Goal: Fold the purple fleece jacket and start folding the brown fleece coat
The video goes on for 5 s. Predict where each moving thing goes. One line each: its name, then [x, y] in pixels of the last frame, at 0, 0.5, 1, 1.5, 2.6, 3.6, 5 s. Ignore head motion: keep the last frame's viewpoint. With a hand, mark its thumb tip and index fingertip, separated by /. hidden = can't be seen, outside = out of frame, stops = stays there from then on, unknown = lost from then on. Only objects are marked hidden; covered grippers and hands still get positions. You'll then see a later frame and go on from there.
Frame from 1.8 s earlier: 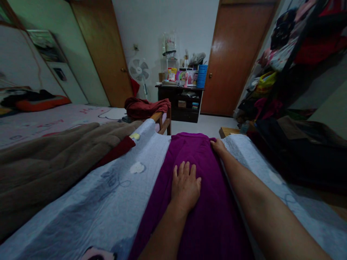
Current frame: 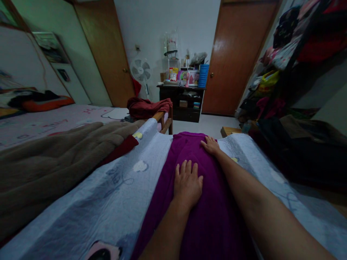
purple fleece jacket: [196, 195] [196, 195] [196, 195] [193, 192] outside stops
left hand: [202, 176]/[197, 164] [182, 167]/[178, 158] [182, 169]/[174, 157] [185, 169]/[170, 160] [185, 169]/[173, 161] [186, 169]/[184, 157] [195, 175]/[194, 164]
right hand: [201, 142]/[205, 137] [181, 153]/[177, 148] [176, 153]/[178, 144] [173, 142]/[172, 140] unknown

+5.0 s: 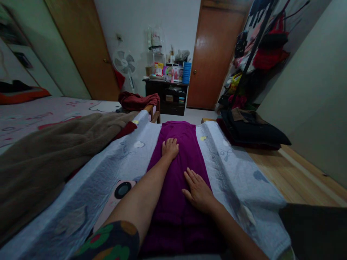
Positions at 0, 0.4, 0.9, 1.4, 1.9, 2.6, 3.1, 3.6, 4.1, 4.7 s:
left hand: [178, 145]/[177, 139] [179, 175]/[180, 164] [173, 204]/[178, 186] [173, 206]/[177, 191] [172, 223]/[177, 217] [182, 240]/[185, 216] [194, 244]/[197, 224] [173, 259]/[181, 223] [170, 255]/[182, 228] [169, 246]/[178, 231]
right hand: [183, 190]/[184, 173] [184, 192]/[182, 177] [180, 206]/[178, 188] [186, 231]/[180, 211] [180, 232]/[174, 210] [195, 246]/[185, 223] [199, 220]/[194, 202] [197, 247]/[191, 220] [190, 253]/[182, 217] [186, 241]/[178, 210]

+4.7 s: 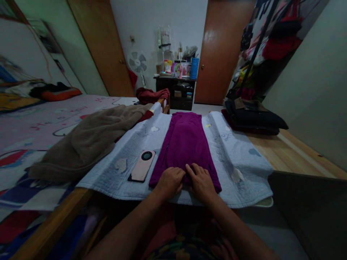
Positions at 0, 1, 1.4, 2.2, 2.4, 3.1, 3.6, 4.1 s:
purple fleece jacket: [185, 150] [184, 152] [183, 148] [193, 121] [191, 121] [186, 126] stops
left hand: [180, 183]/[186, 176] [187, 144]/[193, 140] [192, 143]/[197, 141] [171, 120]/[176, 121] [175, 122]/[176, 119] [173, 121]/[171, 121] stops
right hand: [191, 184]/[186, 166] [196, 169]/[187, 166] [200, 154]/[194, 154] [194, 103]/[191, 102] [191, 102]/[190, 101] [187, 109]/[187, 111] [182, 113]/[184, 112] [186, 115]/[187, 113]

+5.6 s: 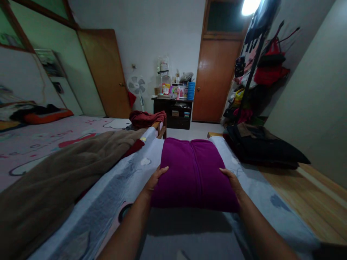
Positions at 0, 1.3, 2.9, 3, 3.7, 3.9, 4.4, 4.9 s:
purple fleece jacket: [194, 175] [191, 235] stops
right hand: [218, 170]/[210, 169] [192, 208]/[190, 191] [193, 192]/[192, 178] [196, 192]/[194, 178] [208, 197]/[211, 183] [192, 200]/[193, 184] [189, 202]/[189, 187] [189, 203]/[189, 187]

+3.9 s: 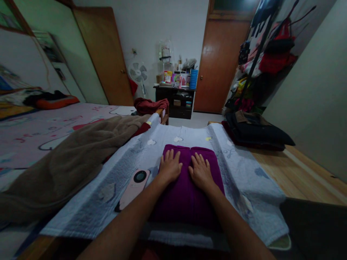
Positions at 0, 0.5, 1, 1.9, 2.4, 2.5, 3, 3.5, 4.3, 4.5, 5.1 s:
purple fleece jacket: [187, 185] [187, 185] [187, 185] [189, 188] [190, 188] [190, 188] [191, 188] [196, 146] [196, 141] [194, 160] [189, 176]
right hand: [191, 167]/[192, 157] [188, 170]/[188, 161] [188, 170]/[188, 161] [214, 178]/[213, 175] [216, 171]/[211, 171] [215, 169]/[211, 169] [213, 161]/[209, 162] [220, 133]/[218, 128] [216, 146]/[217, 139] [216, 164]/[218, 155] [224, 185]/[220, 182]

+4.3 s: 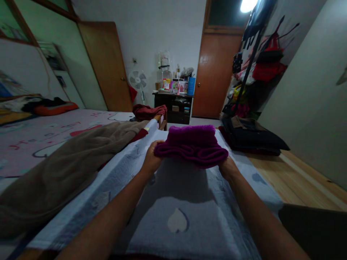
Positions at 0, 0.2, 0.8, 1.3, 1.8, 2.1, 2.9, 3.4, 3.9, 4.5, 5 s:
purple fleece jacket: [191, 147] [190, 165] [185, 182] [185, 184] stops
left hand: [170, 152]/[165, 143] [166, 170]/[157, 156] [157, 192]/[152, 185] [157, 195]/[159, 178] [189, 192]/[188, 174] [187, 174]/[187, 164] [186, 168]/[184, 156] [186, 168]/[184, 156] [183, 151]/[182, 145] [181, 153]/[177, 147] [181, 153]/[177, 147]
right hand: [211, 152]/[213, 144] [212, 170]/[214, 160] [221, 191]/[217, 189] [212, 194]/[213, 183] [215, 192]/[212, 178] [202, 168]/[202, 157] [188, 170]/[192, 159] [188, 154]/[189, 149] [188, 155]/[190, 149] [187, 155]/[192, 149] [191, 155]/[197, 150]

